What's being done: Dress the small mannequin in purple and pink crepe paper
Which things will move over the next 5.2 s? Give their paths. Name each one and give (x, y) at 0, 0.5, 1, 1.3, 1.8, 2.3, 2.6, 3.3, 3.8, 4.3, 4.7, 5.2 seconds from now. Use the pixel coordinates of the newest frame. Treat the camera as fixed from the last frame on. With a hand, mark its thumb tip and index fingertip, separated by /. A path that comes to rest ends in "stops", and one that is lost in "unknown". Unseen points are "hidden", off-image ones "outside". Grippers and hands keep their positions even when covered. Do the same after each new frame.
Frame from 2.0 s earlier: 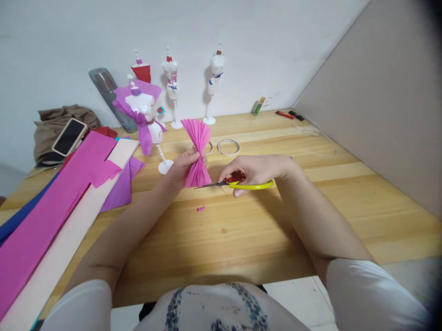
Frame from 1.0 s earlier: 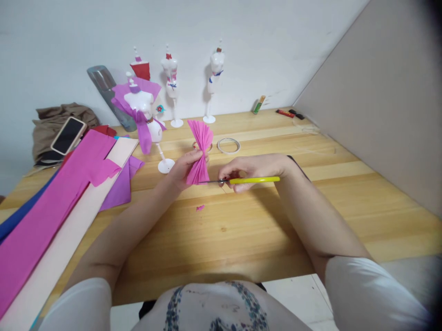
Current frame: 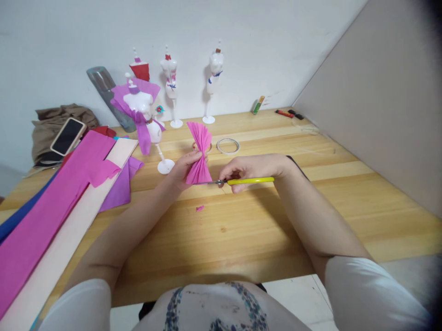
pleated pink crepe paper: (201, 154) (201, 154) (201, 154) (201, 154) (199, 154) (197, 149) (196, 138) (185, 158) (191, 144) (197, 128) (197, 129) (211, 139)
yellow and red handled scissors: (233, 181) (233, 182) (233, 182) (233, 185) (225, 181) (218, 176) (216, 172) (232, 148) (225, 145) (214, 170) (215, 175) (215, 175)
left hand: (205, 152)/(201, 158) (206, 152)/(203, 157) (205, 153)/(202, 158) (205, 152)/(201, 158) (202, 153)/(201, 156) (204, 151)/(200, 157) (199, 144)/(198, 151) (182, 161)/(183, 170) (198, 143)/(194, 152) (185, 142)/(191, 150) (188, 144)/(193, 154) (203, 154)/(204, 163)
right hand: (233, 199)/(220, 191) (234, 200)/(221, 191) (234, 200)/(221, 191) (235, 203)/(225, 195) (221, 190)/(214, 185) (220, 173)/(214, 168) (219, 173)/(209, 166) (232, 151)/(215, 155) (208, 149)/(210, 150) (215, 170)/(208, 164) (200, 154)/(197, 150) (199, 150)/(205, 150)

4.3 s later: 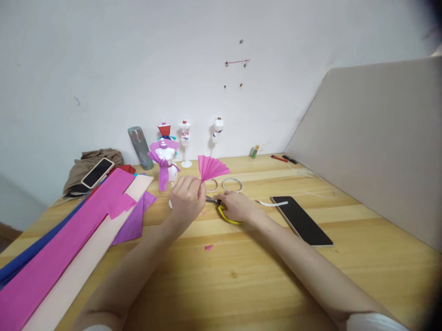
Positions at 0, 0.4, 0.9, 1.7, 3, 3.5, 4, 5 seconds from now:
pleated pink crepe paper: (208, 171) (208, 172) (219, 180) (229, 192) (212, 184) (220, 185) (196, 176) (178, 170)
left hand: (199, 182)/(203, 188) (201, 183)/(204, 191) (212, 192)/(213, 200) (221, 192)/(222, 199) unknown
right hand: (223, 207)/(217, 201) (210, 192)/(207, 188) (210, 189)/(214, 189) (227, 190)/(223, 190) (210, 190)/(214, 192) (211, 188)/(217, 190) (195, 178)/(200, 183) (175, 172)/(180, 178)

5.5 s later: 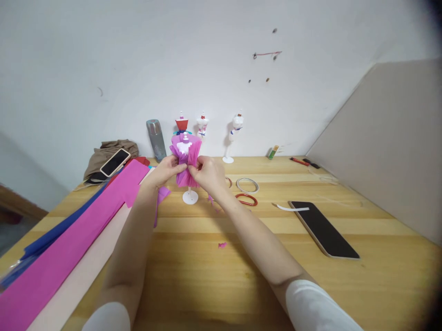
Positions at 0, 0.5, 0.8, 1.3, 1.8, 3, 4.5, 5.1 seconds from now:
pleated pink crepe paper: (193, 162) (194, 162) (193, 162) (199, 166) (194, 162) (193, 163) (201, 160) (203, 160)
right hand: (191, 165)/(195, 172) (192, 167)/(196, 173) (191, 167)/(195, 173) (195, 166)/(202, 173) (190, 166)/(196, 173) (192, 169)/(193, 172) (198, 165)/(199, 166) (201, 163)/(203, 166)

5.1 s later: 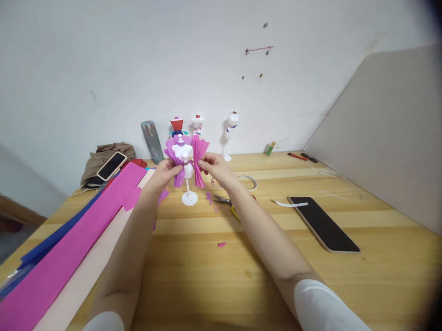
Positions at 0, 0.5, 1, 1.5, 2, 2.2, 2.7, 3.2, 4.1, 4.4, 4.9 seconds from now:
pleated pink crepe paper: (198, 160) (201, 165) (205, 168) (205, 167) (203, 168) (202, 167) (200, 165) (200, 164) (200, 161) (200, 162) (203, 160)
right hand: (196, 163)/(198, 166) (197, 168)/(198, 169) (205, 170)/(201, 170) (207, 170)/(205, 172) (202, 170)/(199, 169) (198, 170)/(198, 170) (196, 166)/(195, 166) (195, 166)/(192, 168) (195, 165)/(195, 161) stops

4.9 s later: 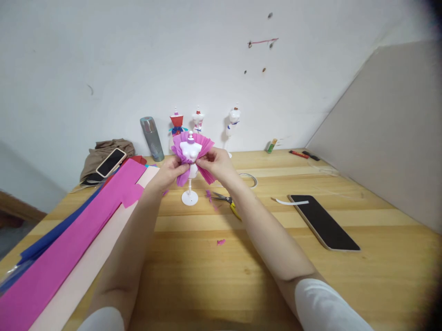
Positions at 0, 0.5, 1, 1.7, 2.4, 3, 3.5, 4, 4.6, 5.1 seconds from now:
left hand: (192, 165)/(192, 160) (193, 164)/(193, 158) (193, 163)/(192, 158) (191, 161)/(191, 157) (193, 162)/(191, 158) (195, 159)/(194, 160) stops
right hand: (195, 161)/(195, 158) (196, 160)/(196, 158) (199, 159)/(200, 158) (194, 160)/(199, 161) (193, 161)/(200, 165) stops

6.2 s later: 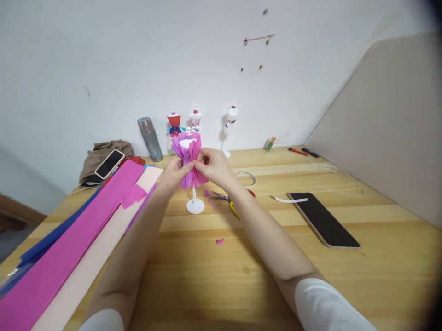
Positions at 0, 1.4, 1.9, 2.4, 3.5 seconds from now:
left hand: (195, 162)/(190, 162) (193, 162)/(190, 161) (188, 163)/(189, 162) stops

